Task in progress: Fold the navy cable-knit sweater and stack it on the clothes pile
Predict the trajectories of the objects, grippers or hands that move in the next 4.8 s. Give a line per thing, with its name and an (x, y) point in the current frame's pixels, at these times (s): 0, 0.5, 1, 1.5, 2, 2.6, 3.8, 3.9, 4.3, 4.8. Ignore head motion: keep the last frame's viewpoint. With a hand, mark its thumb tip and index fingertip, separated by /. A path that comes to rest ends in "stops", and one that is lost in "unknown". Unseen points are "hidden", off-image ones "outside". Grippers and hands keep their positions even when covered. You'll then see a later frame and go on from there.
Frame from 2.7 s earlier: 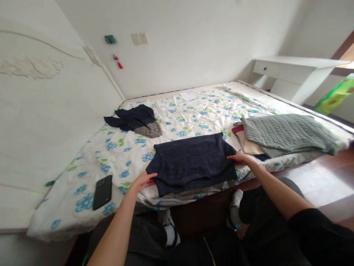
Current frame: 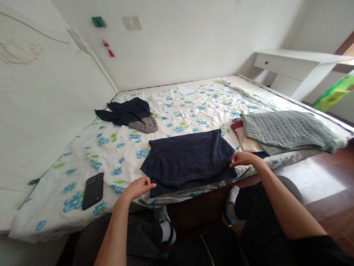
navy cable-knit sweater: (188, 159) (188, 158) (187, 158) (188, 158) (188, 160) (190, 165) stops
left hand: (157, 186)/(149, 188) (178, 187)/(180, 183) (175, 192)/(177, 191) (180, 189)/(178, 190) (173, 162)/(174, 152) (169, 153)/(164, 141) (171, 156)/(171, 143) stops
right hand: (230, 169)/(236, 166) (214, 178)/(208, 174) (215, 182)/(211, 181) (209, 182)/(211, 182) (202, 184)/(208, 180) (201, 186)/(200, 180) (196, 143)/(198, 135) (206, 140)/(209, 134) (216, 135)/(220, 133) (222, 147)/(228, 146)

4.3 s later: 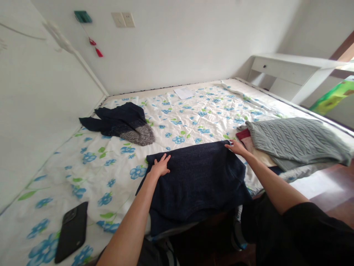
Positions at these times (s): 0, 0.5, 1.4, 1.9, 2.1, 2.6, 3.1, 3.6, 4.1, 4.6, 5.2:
left hand: (173, 172)/(172, 155) (172, 171)/(172, 155) (173, 171)/(172, 155) (173, 171)/(173, 154) (173, 171)/(172, 154) (173, 171)/(172, 155) (192, 167)/(192, 155) (177, 160)/(173, 151) (161, 166)/(155, 159) (155, 186)/(146, 179) (189, 221)/(190, 211)
right hand: (223, 146)/(226, 143) (231, 160)/(238, 159) (221, 144)/(223, 147) unknown

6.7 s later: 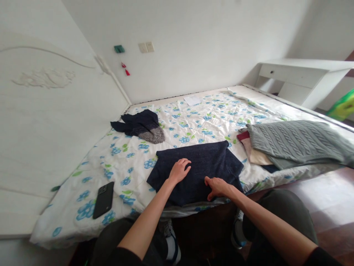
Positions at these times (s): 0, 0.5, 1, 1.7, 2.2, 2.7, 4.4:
navy cable-knit sweater: (195, 172) (193, 175) (194, 179) (195, 180) (193, 180) (193, 179) (194, 171)
left hand: (189, 166)/(191, 164) (178, 160)/(175, 152) (178, 161)/(175, 152) (177, 159)/(175, 152) (177, 159)/(175, 152) (177, 159)/(175, 151) (166, 178)/(162, 170)
right hand: (209, 202)/(206, 186) (205, 199)/(207, 188) (182, 155)/(182, 148) (222, 146)/(223, 143) (218, 143)/(223, 142) (223, 142)/(227, 141) (227, 158)/(230, 160)

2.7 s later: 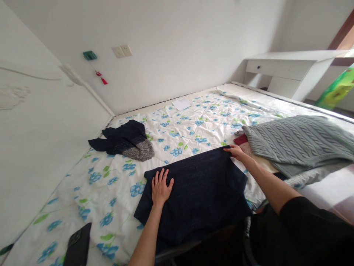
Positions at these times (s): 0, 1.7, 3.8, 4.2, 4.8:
navy cable-knit sweater: (192, 195) (193, 187) (306, 143) stops
left hand: (171, 179)/(168, 169) (159, 208)/(154, 197) (280, 185)/(266, 170) (175, 212)/(174, 207) (158, 197)/(159, 197)
right hand: (221, 151)/(225, 149) (228, 171)/(232, 172) unknown

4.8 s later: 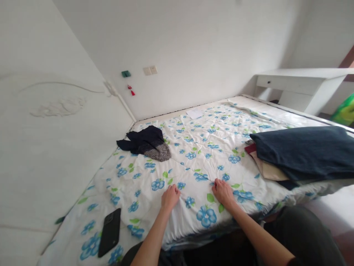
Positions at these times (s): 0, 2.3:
navy and speckled grey sweater: (147, 142) (198, 201)
left hand: (176, 190)/(177, 191) (176, 200)/(172, 197)

